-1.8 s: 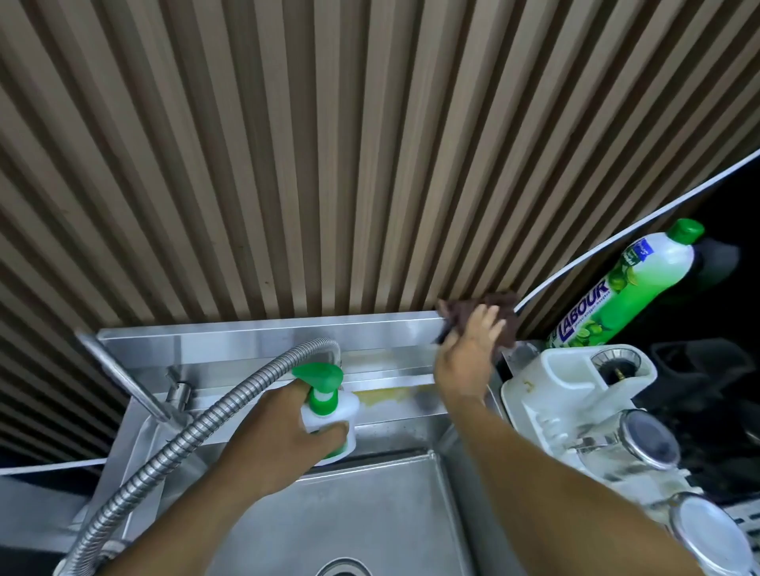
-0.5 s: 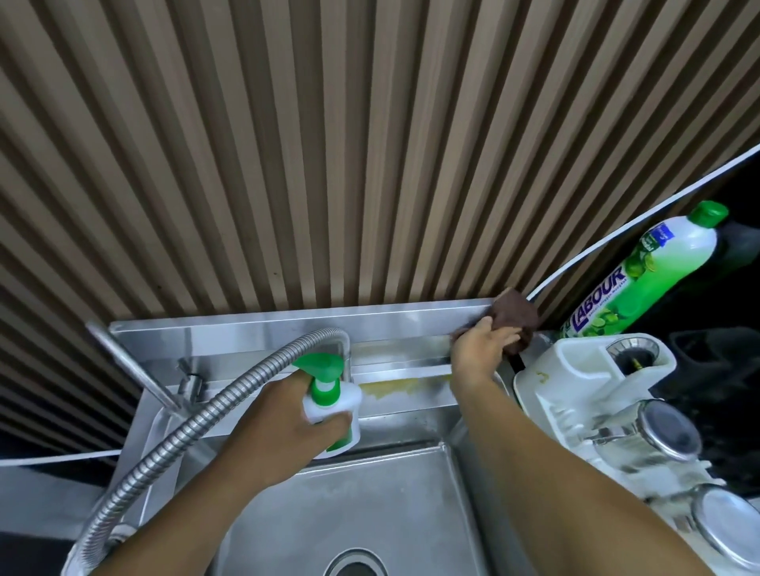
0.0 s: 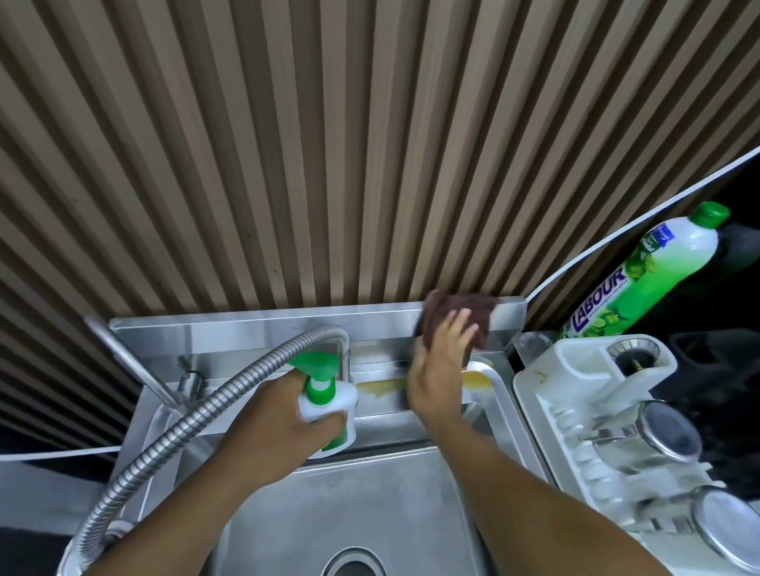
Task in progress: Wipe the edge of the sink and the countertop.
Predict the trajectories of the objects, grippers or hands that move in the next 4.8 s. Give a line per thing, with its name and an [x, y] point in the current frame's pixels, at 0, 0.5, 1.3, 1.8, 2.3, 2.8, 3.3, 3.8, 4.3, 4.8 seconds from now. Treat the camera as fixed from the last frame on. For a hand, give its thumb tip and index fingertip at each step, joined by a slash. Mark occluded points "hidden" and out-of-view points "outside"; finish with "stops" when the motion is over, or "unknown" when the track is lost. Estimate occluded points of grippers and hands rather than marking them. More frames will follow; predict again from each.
brown rag: [457, 314] [417, 321] [391, 342] [475, 358] [418, 365] [476, 354] [404, 386] [410, 376] [403, 376] [399, 375]
right hand: [424, 340]/[449, 314] [423, 372]/[398, 329] [394, 395]/[377, 352] [470, 391]/[476, 364] [399, 393]/[415, 360] [453, 363]/[494, 354] [374, 438]/[376, 408] [375, 410]/[368, 383] [366, 396]/[362, 387] [368, 406]/[358, 387]

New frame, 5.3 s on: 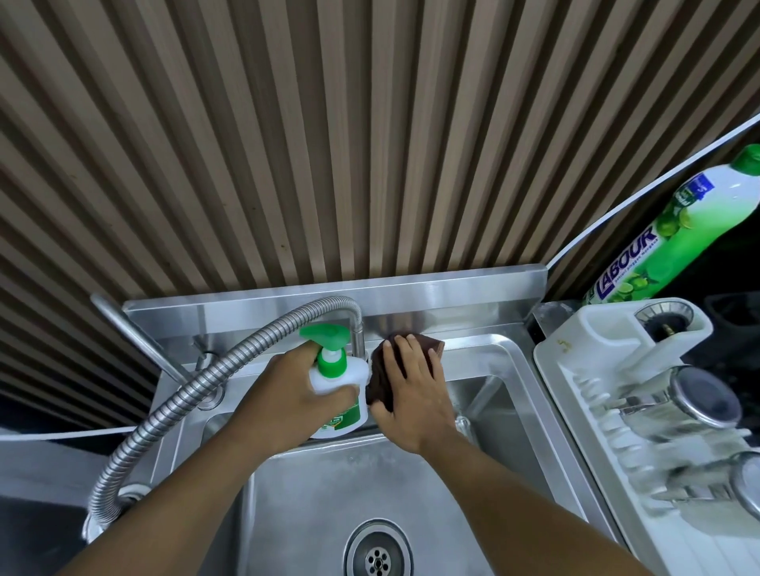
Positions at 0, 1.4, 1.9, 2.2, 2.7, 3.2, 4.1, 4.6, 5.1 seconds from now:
brown rag: [401, 356] [423, 363] [457, 365] [431, 361] [501, 354] [504, 357] [477, 345] [481, 340] [485, 349]
right hand: [374, 398]/[387, 345] [399, 408]/[406, 354] [409, 399]/[435, 340] [416, 363]/[441, 329] [436, 343]/[479, 335] [438, 354]/[482, 340] [442, 348]/[468, 330] [447, 345]/[486, 329] [432, 354]/[495, 336]

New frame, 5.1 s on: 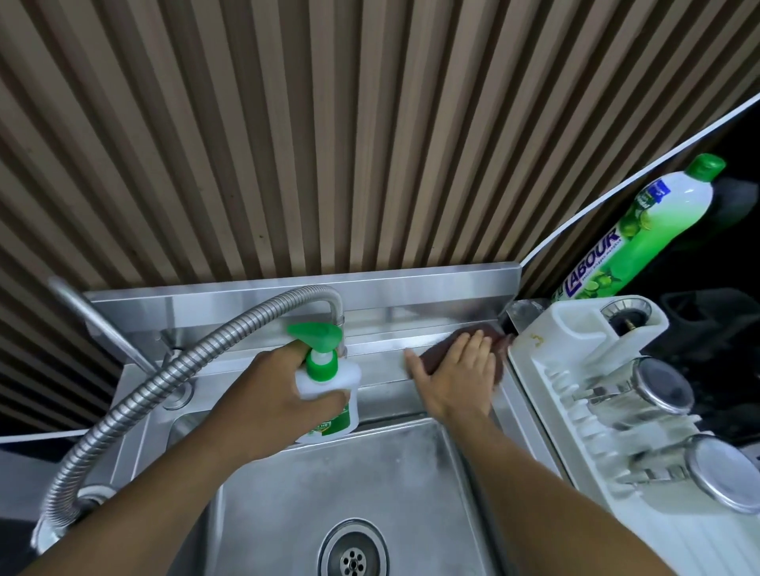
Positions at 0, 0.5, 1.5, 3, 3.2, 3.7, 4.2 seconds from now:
brown rag: [463, 344] [469, 345] [473, 373] [456, 362] [444, 373] [407, 380] [438, 381]
white hand soap bottle with green pump: [328, 385] [328, 386] [329, 380] [310, 393] [308, 393] [311, 399] [315, 399]
left hand: [347, 392]/[334, 368] [348, 396]/[337, 372] [347, 389]/[336, 364] [329, 404]/[314, 385] [327, 404]/[312, 384] [329, 411]/[315, 393] [334, 410]/[321, 385]
right hand: [412, 349]/[472, 332] [440, 384]/[478, 334] [449, 399]/[485, 359] [436, 344]/[471, 374] [432, 354]/[446, 370] [415, 334]/[403, 353] [435, 359]/[450, 359]

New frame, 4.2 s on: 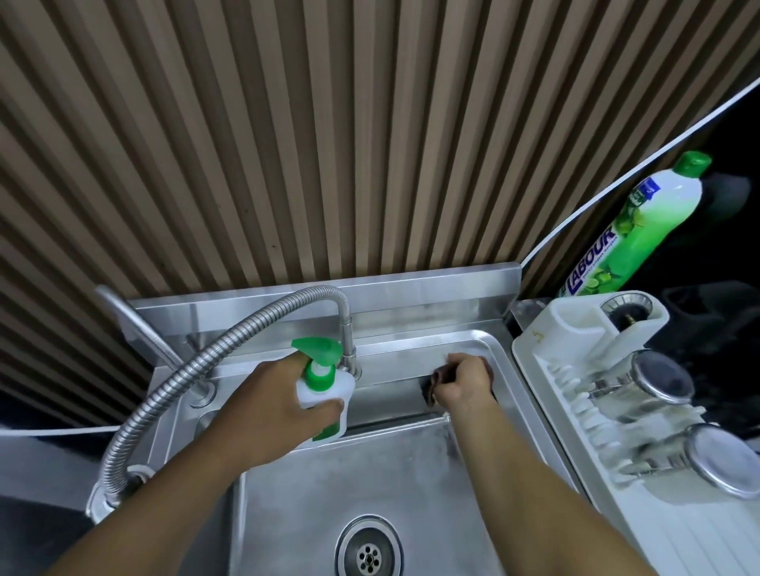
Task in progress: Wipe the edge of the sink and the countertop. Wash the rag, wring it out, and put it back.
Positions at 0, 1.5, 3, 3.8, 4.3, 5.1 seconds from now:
brown rag: [444, 379] [556, 413] [532, 440] [461, 573] outside outside
white hand soap bottle with green pump: [324, 392] [425, 329] stops
flexible metal faucet spout: [204, 359] [204, 359] [204, 359] [236, 329] [302, 364] [408, 392]
left hand: [342, 402]/[330, 379] [444, 335]/[433, 312] [398, 373]/[380, 355] [129, 477]/[119, 496] [254, 522]/outside [465, 523]/[413, 570]
right hand: [441, 358]/[455, 357] [550, 414]/[532, 392] [522, 439]/[515, 429] [464, 572]/[474, 567] outside/[506, 575] outside

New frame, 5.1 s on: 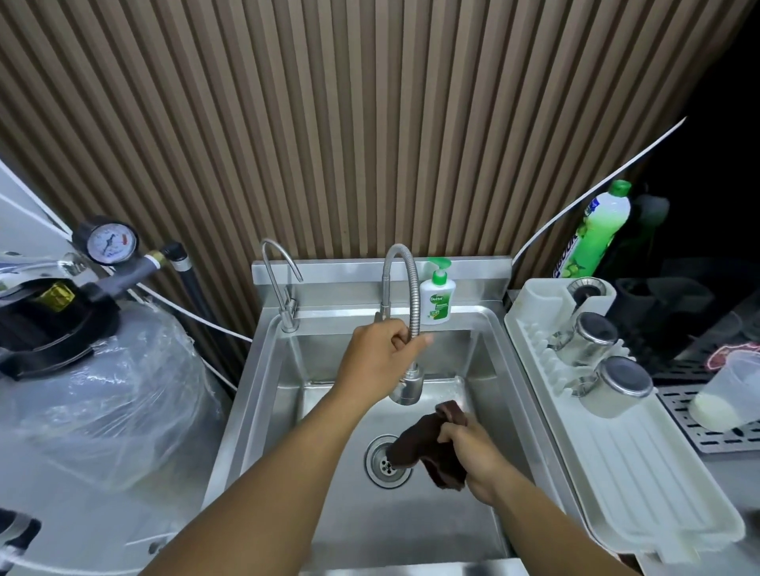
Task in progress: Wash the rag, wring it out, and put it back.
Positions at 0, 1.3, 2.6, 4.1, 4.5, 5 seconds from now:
brown rag: [430, 445] [422, 466] [393, 440] [397, 433] [395, 425] [396, 418]
left hand: [430, 334]/[406, 355] [370, 318]/[371, 327] [377, 409]/[377, 406] [373, 396]/[367, 400] [375, 416]/[367, 398] [351, 389]/[359, 378]
right hand: [444, 441]/[436, 423] [442, 470]/[411, 455] [437, 463]/[409, 434] [427, 388]/[413, 393] [416, 408]/[412, 405] [441, 377]/[424, 389]

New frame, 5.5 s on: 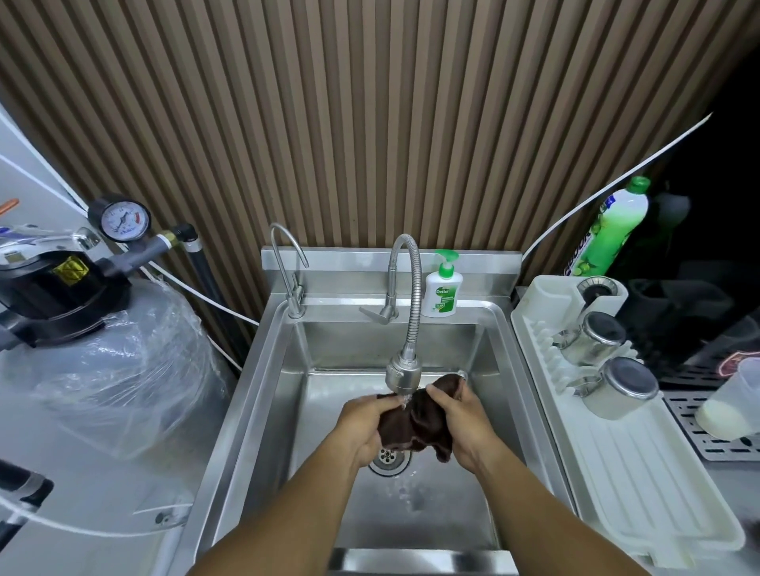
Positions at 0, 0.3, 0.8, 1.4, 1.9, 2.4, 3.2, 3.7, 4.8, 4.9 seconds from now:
brown rag: [418, 423] [423, 423] [400, 440] [402, 433] [399, 430] [398, 434] [401, 439] [400, 425] stops
left hand: [406, 405]/[402, 404] [402, 389]/[408, 396] [401, 387]/[406, 396] [402, 385]/[403, 398] [395, 381]/[404, 387] [396, 398]/[401, 404] [405, 399]/[406, 399] [389, 397]/[384, 394] [383, 405]/[395, 393] [388, 403]/[400, 390]
right hand: [426, 388]/[431, 393] [436, 383]/[433, 391] [391, 387]/[388, 399] [399, 384]/[390, 400] [404, 387]/[395, 385] [397, 391]/[386, 402] [394, 396]/[396, 399] [407, 399]/[409, 392] [425, 407]/[408, 392] [419, 411]/[402, 394]

